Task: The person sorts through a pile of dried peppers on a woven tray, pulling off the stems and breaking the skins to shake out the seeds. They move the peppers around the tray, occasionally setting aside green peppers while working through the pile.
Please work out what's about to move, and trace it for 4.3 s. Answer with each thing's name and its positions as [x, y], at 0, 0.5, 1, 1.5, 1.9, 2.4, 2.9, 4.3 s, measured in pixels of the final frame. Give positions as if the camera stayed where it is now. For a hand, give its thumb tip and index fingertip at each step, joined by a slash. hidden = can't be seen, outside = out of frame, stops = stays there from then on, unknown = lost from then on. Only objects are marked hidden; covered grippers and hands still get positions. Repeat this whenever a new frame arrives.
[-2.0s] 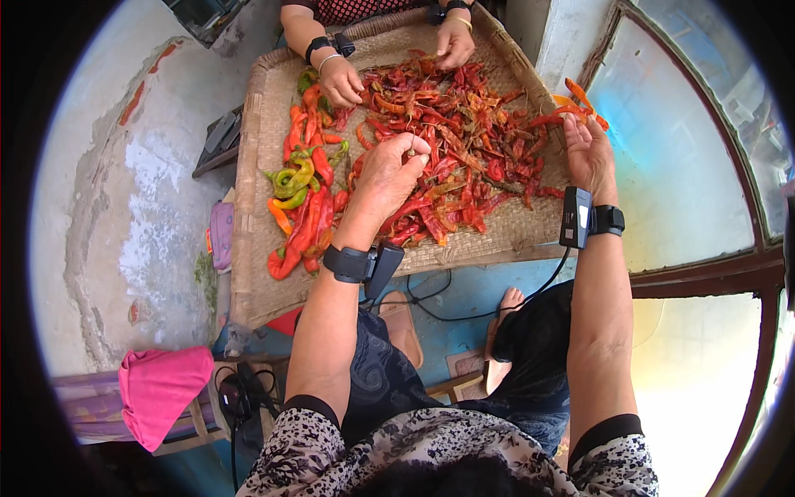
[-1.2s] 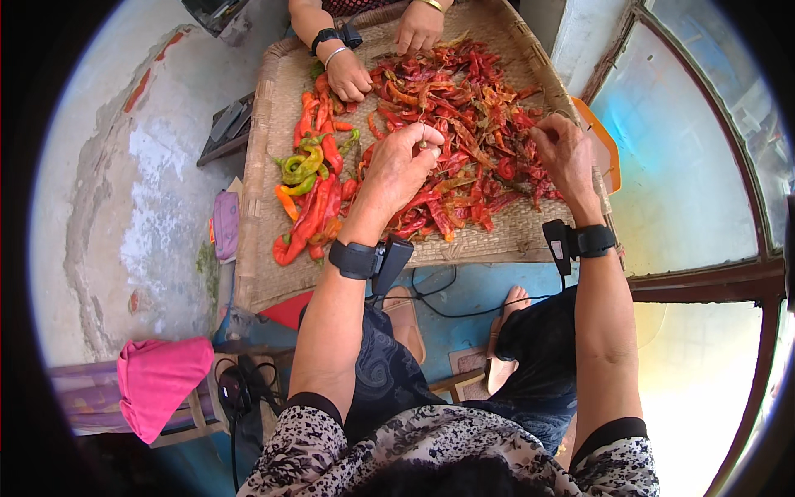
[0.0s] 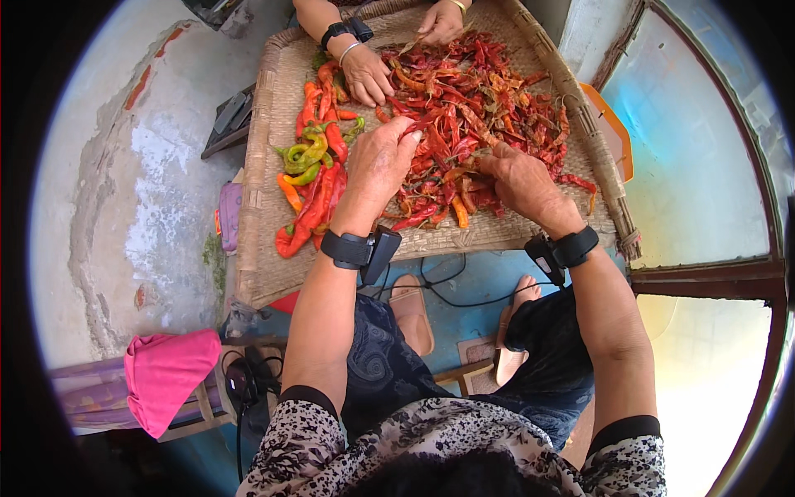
red dried pepper: [414, 127] [451, 125] [471, 136] hidden hidden hidden hidden hidden
long red dried pepper: hidden [494, 123] [477, 155] hidden hidden hidden hidden hidden
pinkish-red dried pepper: hidden hidden hidden [402, 156] [460, 113] [535, 106] hidden hidden
slender orange-red pepper: hidden hidden hidden hidden [430, 160] [434, 158] [455, 173] hidden
left hand: [416, 133]/[412, 128] [453, 134]/[454, 128] [473, 135]/[481, 132] [390, 166]/[378, 146] [436, 131]/[430, 121] [442, 132]/[438, 125] [459, 143]/[460, 136] [415, 163]/[410, 161]
right hand: [503, 174]/[486, 161] [490, 138]/[489, 135] [464, 163]/[467, 168] [593, 96]/[583, 95] [469, 143]/[467, 133] [533, 113]/[529, 119] [494, 149]/[491, 132] [454, 197]/[475, 190]

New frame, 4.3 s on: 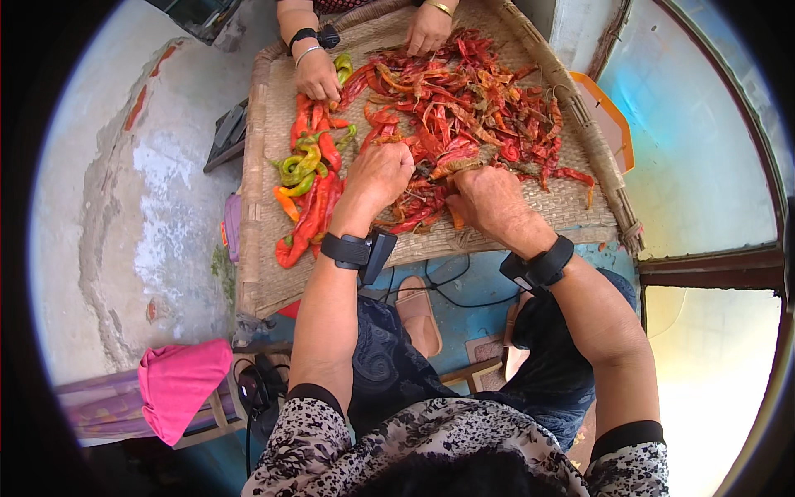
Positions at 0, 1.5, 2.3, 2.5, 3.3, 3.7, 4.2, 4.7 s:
dark shriveled pepper: [457, 168] [611, 82] hidden hidden hidden hidden hidden hidden
tan shriveled pepper: hidden hidden hidden [434, 134] [460, 125] [459, 138] [466, 140] hidden
left hand: [407, 167]/[402, 166] [448, 163]/[441, 148] [457, 160]/[447, 149] [440, 141]/[431, 140] [464, 125]/[462, 127] [457, 120]/[459, 118] [467, 124]/[470, 122] [415, 122]/[401, 108]
right hand: [448, 199]/[469, 190] [599, 85]/[587, 88] [520, 175]/[513, 169] [519, 176]/[514, 173] [505, 117]/[505, 111] [577, 87]/[564, 89] [470, 161]/[479, 161] [595, 88]/[585, 90]

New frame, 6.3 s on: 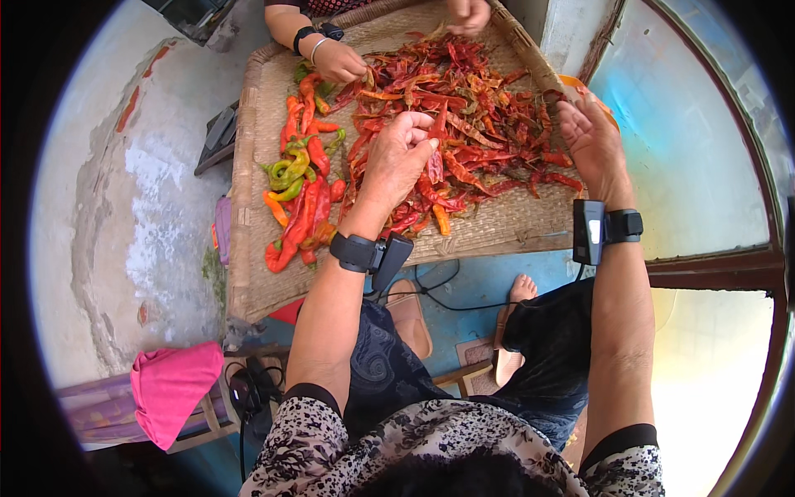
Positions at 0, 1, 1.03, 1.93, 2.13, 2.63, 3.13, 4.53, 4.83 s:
bright red dried pepper: hidden [445, 155] [443, 149] [412, 121] [413, 123] [414, 127] [412, 127] [413, 124] [408, 120]
wrinkled red dried pepper: hidden hidden hidden [501, 115] [550, 86] hidden hidden hidden hidden
pale mottled dried pepper: [472, 132] [472, 132] [472, 132] [472, 132] [472, 132] [472, 132] [472, 132] [472, 132] [491, 110]
left hand: [434, 140]/[430, 122] [442, 158]/[438, 146] [442, 152]/[437, 143] [425, 125]/[420, 131] [426, 127]/[418, 134] [427, 129]/[419, 138] [425, 130]/[419, 139] [424, 130]/[419, 131] [420, 124]/[413, 127]
right hand: [584, 90]/[570, 96] [489, 161]/[486, 145] [492, 161]/[489, 148] [509, 137]/[510, 147] [552, 104]/[548, 110] [606, 105]/[604, 109] [568, 108]/[566, 103] [499, 140]/[500, 132] [509, 128]/[513, 134]

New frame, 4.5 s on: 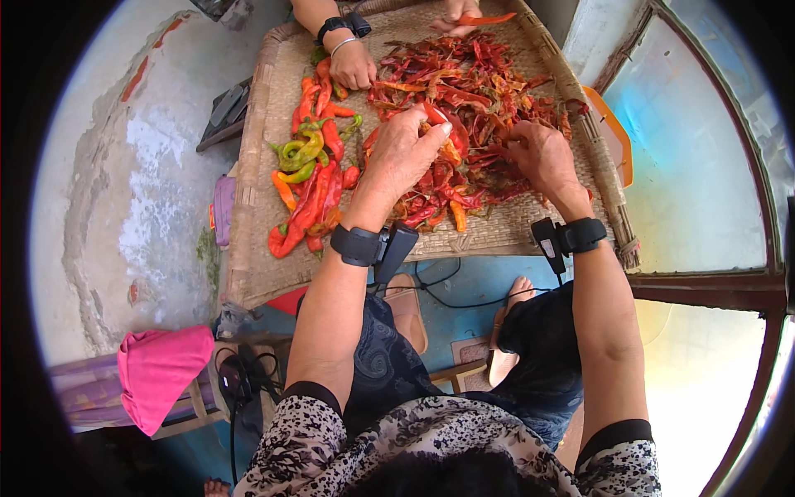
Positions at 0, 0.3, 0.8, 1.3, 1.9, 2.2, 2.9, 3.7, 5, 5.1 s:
bright red dried pepper: [437, 117] [432, 112] [444, 112] [418, 103] [410, 97] [409, 96] hidden hidden hidden hidden
yellow-orange dried pepper: [450, 149] [447, 148] [455, 148] [436, 137] [427, 140] [427, 142] [447, 145] [442, 155] [431, 143] [435, 143]
pale mottled dried pepper: [507, 132] [537, 113] [550, 108] [585, 115] hidden hidden hidden hidden hidden hidden
narrow red dried pepper: hidden hidden hidden [457, 134] [464, 132] [473, 123] hidden hidden hidden hidden
red dried pepper: hidden hidden hidden hidden hidden hidden hidden hidden [563, 96] [594, 99]
left hand: [448, 124]/[441, 124] [445, 117]/[436, 120] [455, 119]/[446, 124] [431, 107]/[423, 117] [423, 105]/[409, 120] [422, 105]/[407, 120] [445, 114]/[430, 128] [441, 122]/[438, 120] [425, 108]/[422, 107] [425, 107]/[423, 107]
right hand: [518, 142]/[519, 134] [531, 131]/[533, 138] [559, 120]/[551, 109] [489, 137]/[489, 135] [474, 144]/[488, 147] [462, 142]/[481, 142] [606, 92]/[593, 95] [600, 97]/[583, 95] [564, 102]/[556, 102] [593, 100]/[582, 98]

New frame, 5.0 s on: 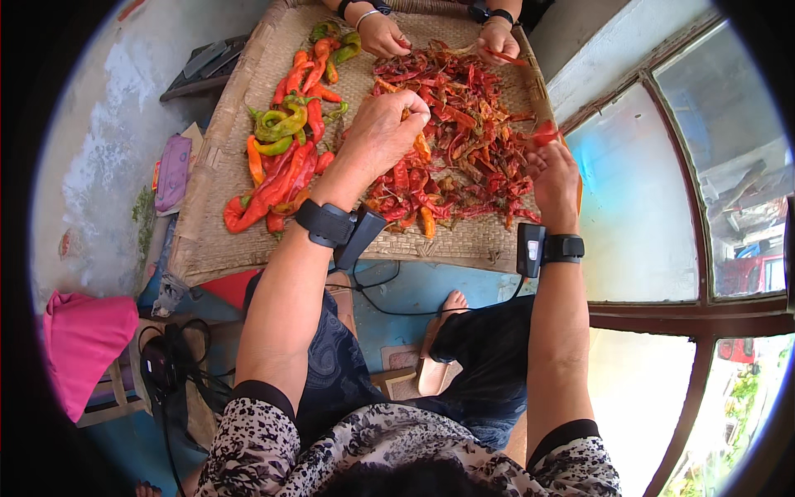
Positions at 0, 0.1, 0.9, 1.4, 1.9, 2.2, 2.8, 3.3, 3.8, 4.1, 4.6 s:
red dried pepper: [543, 134] [569, 143] hidden hidden hidden hidden hidden hidden hidden hidden hidden
orange dried pepper: hidden hidden hidden hidden hidden hidden hidden [472, 161] [563, 140] [570, 140] hidden
broad red dried pepper: hidden hidden hidden hidden hidden hidden hidden hidden hidden [460, 148] [458, 120]
left hand: [428, 112]/[422, 111] [428, 111]/[422, 111] [454, 142]/[451, 148] [451, 162]/[443, 158] [456, 175]/[455, 164] [458, 175]/[457, 166] [375, 133]/[367, 109] [439, 141]/[440, 128] [455, 140]/[457, 132] [445, 145]/[450, 137] [446, 129]/[443, 127]
right hand: [542, 139]/[535, 138] [568, 144]/[558, 140] [455, 211]/[448, 187] [388, 245]/[382, 219] [402, 223]/[406, 206] [453, 189]/[461, 164] [402, 200]/[426, 192] [482, 154]/[481, 157] [536, 137]/[534, 133] [498, 147]/[502, 149] [525, 139]/[515, 137]

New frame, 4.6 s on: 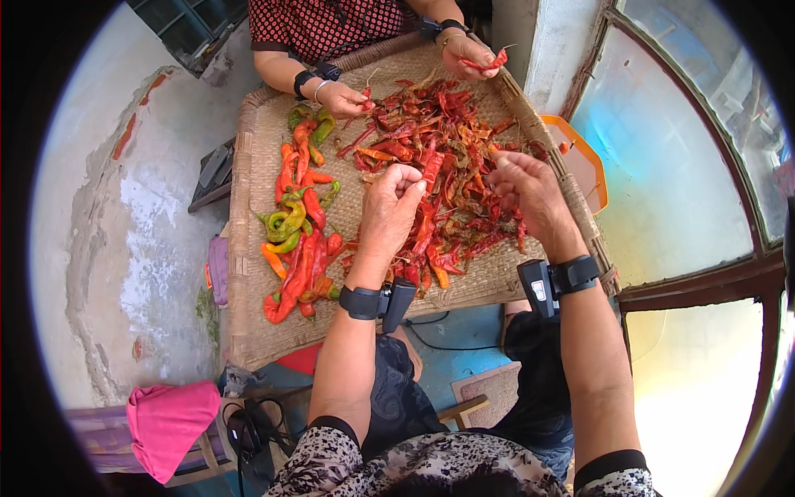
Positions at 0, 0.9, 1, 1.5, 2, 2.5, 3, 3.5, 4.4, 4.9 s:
left hand: [422, 180]/[420, 178] [423, 181]/[422, 176] [426, 179]/[424, 175] [434, 234]/[422, 211] [429, 209]/[429, 202] [456, 190]/[453, 192] [437, 186]/[439, 186] [432, 182]/[431, 170] [393, 176]/[390, 158] [367, 243]/[370, 222]
right hand: [503, 157]/[496, 155] [541, 139]/[530, 139] [496, 153]/[489, 156] [544, 143]/[532, 146] [478, 183]/[472, 183] [505, 175]/[494, 168] [469, 193]/[460, 191] [433, 199]/[442, 195] [406, 212]/[411, 199] [438, 190]/[448, 200]

